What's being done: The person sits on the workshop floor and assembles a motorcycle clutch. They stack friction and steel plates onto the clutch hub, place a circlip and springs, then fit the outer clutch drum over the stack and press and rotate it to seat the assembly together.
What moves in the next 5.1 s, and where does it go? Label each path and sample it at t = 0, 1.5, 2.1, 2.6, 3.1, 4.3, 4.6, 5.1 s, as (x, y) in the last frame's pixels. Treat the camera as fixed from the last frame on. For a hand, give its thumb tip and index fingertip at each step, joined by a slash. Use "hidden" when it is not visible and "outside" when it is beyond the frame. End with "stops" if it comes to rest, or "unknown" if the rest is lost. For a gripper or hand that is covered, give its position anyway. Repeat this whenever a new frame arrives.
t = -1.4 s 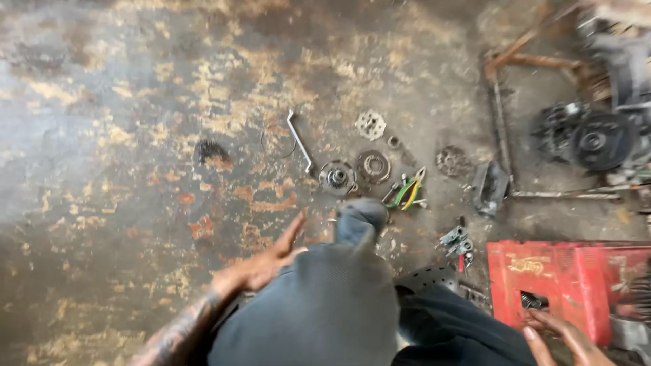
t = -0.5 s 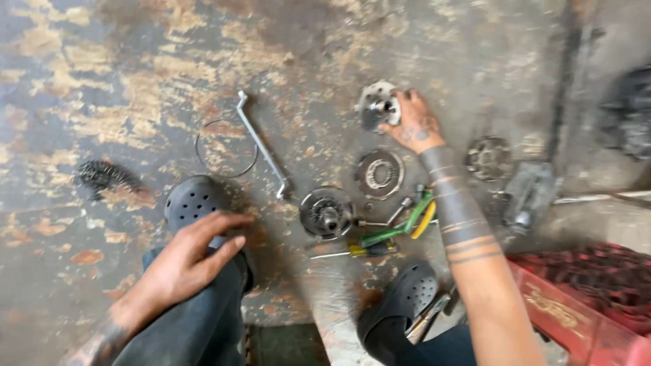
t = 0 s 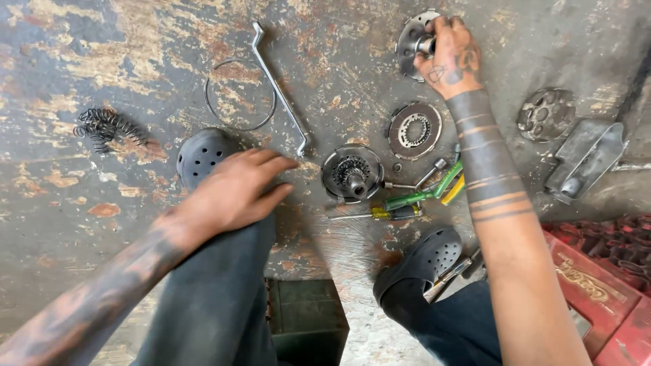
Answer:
perforated steel plate with hub: (422, 46) (418, 77) stops
small thin metal ring: hidden (485, 173) (442, 212) (426, 206) (368, 192) hidden hidden hidden
gear hub with steel disc: (352, 175) (350, 172) (358, 174) (362, 179) (336, 125) (292, 110) stops
slotted clutch basket with shaft: (352, 174) (352, 174) (352, 174) (352, 174) (352, 174) (312, 168) (312, 170) (324, 157)
left hand: (285, 189)/(292, 164) (341, 190)/(361, 172) (365, 206)/(390, 185) (383, 212)/(404, 186) (355, 157)/(359, 126) (280, 132)/(265, 100) stops
right hand: (426, 54)/(432, 31) (470, 180)/(488, 156) (430, 218)/(452, 198) (416, 211)/(435, 194) (361, 197)/(375, 179) (311, 167)/(308, 143) (311, 169)/(309, 148) (331, 173)/(330, 128)

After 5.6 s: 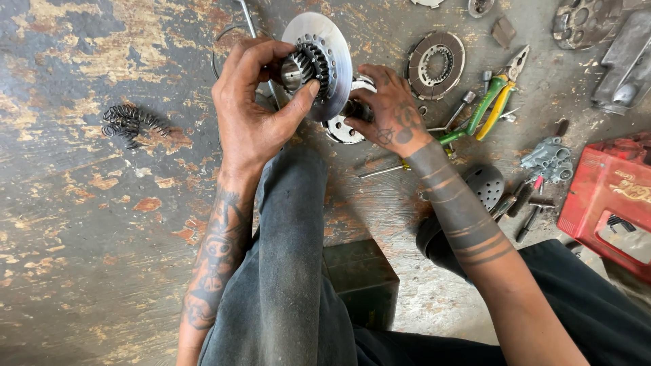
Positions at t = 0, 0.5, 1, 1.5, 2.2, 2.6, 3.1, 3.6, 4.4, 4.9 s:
gear hub with steel disc: (311, 67) (317, 68) (322, 72) (358, 113) (376, 123) (378, 113) (361, 134) (385, 124) hidden outside
slotted clutch basket with shaft: (349, 110) (348, 113) (342, 119) (361, 133) (377, 116) (389, 121) (373, 134) (412, 166) hidden hidden
left hand: (310, 87)/(289, 52) (314, 88)/(296, 51) (318, 91)/(303, 54) (354, 127)/(354, 96) (372, 145)/(385, 113) (371, 130)/(380, 98) (362, 101)/(351, 100) (357, 68)/(399, 82) unknown
right hand: (347, 125)/(352, 103) (339, 123)/(349, 100) (342, 124)/(344, 99) (356, 151)/(369, 96) (374, 132)/(382, 119) (379, 139)/(384, 127) (372, 154)/(385, 120) (442, 191)/(434, 117) unknown

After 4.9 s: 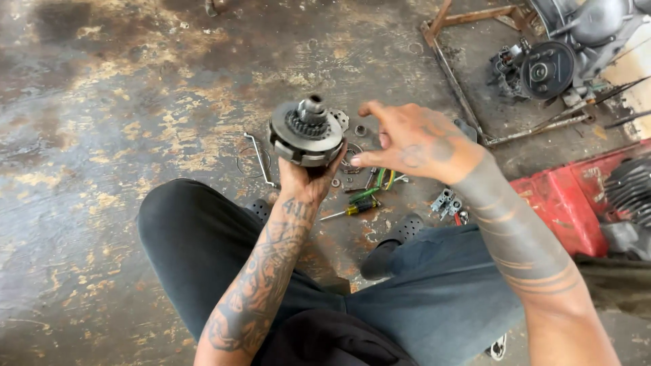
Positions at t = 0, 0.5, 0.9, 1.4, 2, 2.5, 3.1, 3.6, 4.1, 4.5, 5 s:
gear hub with steel disc: (307, 124) (308, 146) (327, 178) (322, 182) (325, 178) (323, 175) (328, 176) (328, 176) (324, 150) (314, 164) (313, 170)
slotted clutch basket with shaft: (306, 138) (303, 158) (310, 179) (312, 183) (315, 178) (312, 176) (318, 177) (323, 175) (320, 152) (313, 165) (312, 170)
left hand: (293, 129)/(316, 131) (287, 147)/(302, 148) (295, 158)/(300, 167) (300, 168)/(308, 171) (304, 161)/(314, 160) (297, 155)/(313, 155) (306, 162)/(319, 165) (304, 169)/(321, 161) (287, 142)/(304, 144) (223, 158)/(223, 151) (301, 174)/(297, 171)
right hand: (357, 154)/(364, 108) (327, 164)/(321, 110) (345, 191)/(333, 160) (341, 193)/(321, 182) (336, 169)/(342, 200) (322, 192)/(337, 154) (333, 182)/(346, 172) (333, 201)/(344, 131) (321, 144)/(321, 131) (306, 159)/(321, 157) (309, 178)/(321, 147)

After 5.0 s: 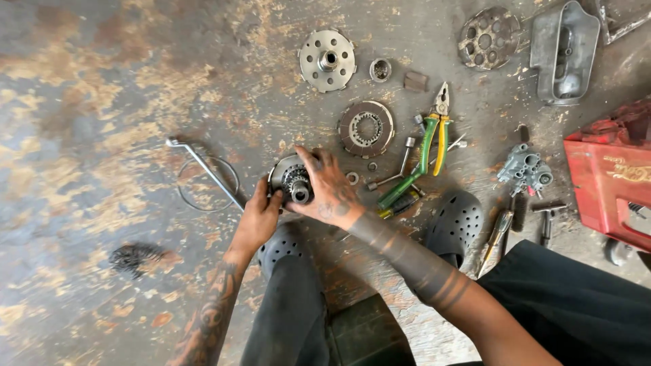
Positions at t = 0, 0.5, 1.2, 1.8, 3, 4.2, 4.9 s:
gear hub with steel disc: (295, 181) (303, 177) (304, 203) (314, 195) (306, 183) stops
slotted clutch basket with shaft: (293, 181) (304, 177) (305, 194) (314, 193) (306, 182) stops
dark brown friction plate: (365, 128) (370, 125) (400, 127) (408, 126) (438, 99) stops
slotted steel clutch plate: (365, 128) (365, 128) (365, 128) (365, 128) (378, 137) (431, 74) (431, 74)
orange-brown friction plate: hidden hidden (365, 121) (365, 121) (365, 121) (363, 139) (296, 172)
left hand: (277, 193)/(272, 177) (280, 183)/(273, 164) (301, 201)/(297, 182) (305, 181)/(301, 176) (290, 167)/(286, 169) (292, 169)/(290, 172) (278, 173)/(285, 172)
right hand: (291, 202)/(297, 143) (358, 151)/(382, 97) (375, 148)/(413, 100) (448, 119)/(416, 110) (392, 135)/(395, 113) (386, 142)/(396, 132) (330, 176)/(341, 167)

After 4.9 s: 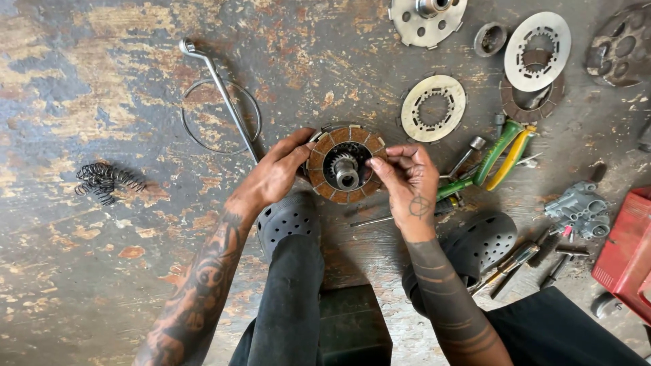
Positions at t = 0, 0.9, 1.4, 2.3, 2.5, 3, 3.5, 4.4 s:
gear hub with steel disc: (344, 166) (355, 153) (357, 153) (339, 150) (344, 148) (345, 151) (346, 155) (350, 165)
slotted clutch basket with shaft: (343, 162) (353, 150) (356, 150) (339, 150) (344, 148) (345, 151) (346, 155) (342, 148)
dark brown friction plate: (532, 94) (532, 94) (532, 94) (532, 94) (532, 94) (546, 101) (528, 107) (528, 107)
slotted steel clutch plate: (537, 52) (537, 52) (537, 52) (537, 52) (537, 52) (537, 52) (531, 63) (355, 169)
orange-brown friction plate: (346, 165) (350, 153) (354, 151) (345, 148) (352, 146) (352, 150) (354, 153) (338, 134)
left hand: (310, 145)/(313, 135) (325, 159)/(322, 136) (322, 162)/(324, 139) (315, 155)/(317, 126) (313, 151)/(316, 123) (313, 153)/(316, 123) (312, 155)/(318, 125) (314, 157)/(324, 128)
right hand: (373, 161)/(390, 152) (381, 146)/(393, 135) (380, 139)/(393, 127) (501, 108)/(508, 103) (553, 89)/(589, 77) (562, 113)/(581, 97) (549, 72)/(579, 60) (394, 173)/(395, 157)

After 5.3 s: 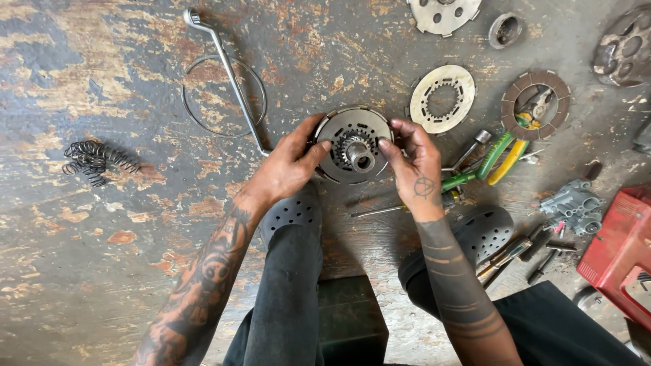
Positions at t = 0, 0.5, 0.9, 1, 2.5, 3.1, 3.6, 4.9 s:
dark brown friction plate: (535, 104) (535, 104) (535, 104) (535, 104) (360, 157) (356, 152) (355, 150) (349, 150)
left hand: (327, 146)/(327, 118) (330, 170)/(328, 124) (326, 153)/(328, 121) (326, 150)/(330, 117) (307, 152)/(313, 119) (321, 159)/(319, 128) (322, 159)/(317, 127) (329, 152)/(323, 119)
right hand: (382, 142)/(391, 123) (369, 125)/(384, 116) (374, 135)/(384, 115) (372, 141)/(382, 117) (399, 165)/(400, 154) (387, 164)/(392, 150) (389, 161)/(397, 139) (380, 144)/(387, 127)

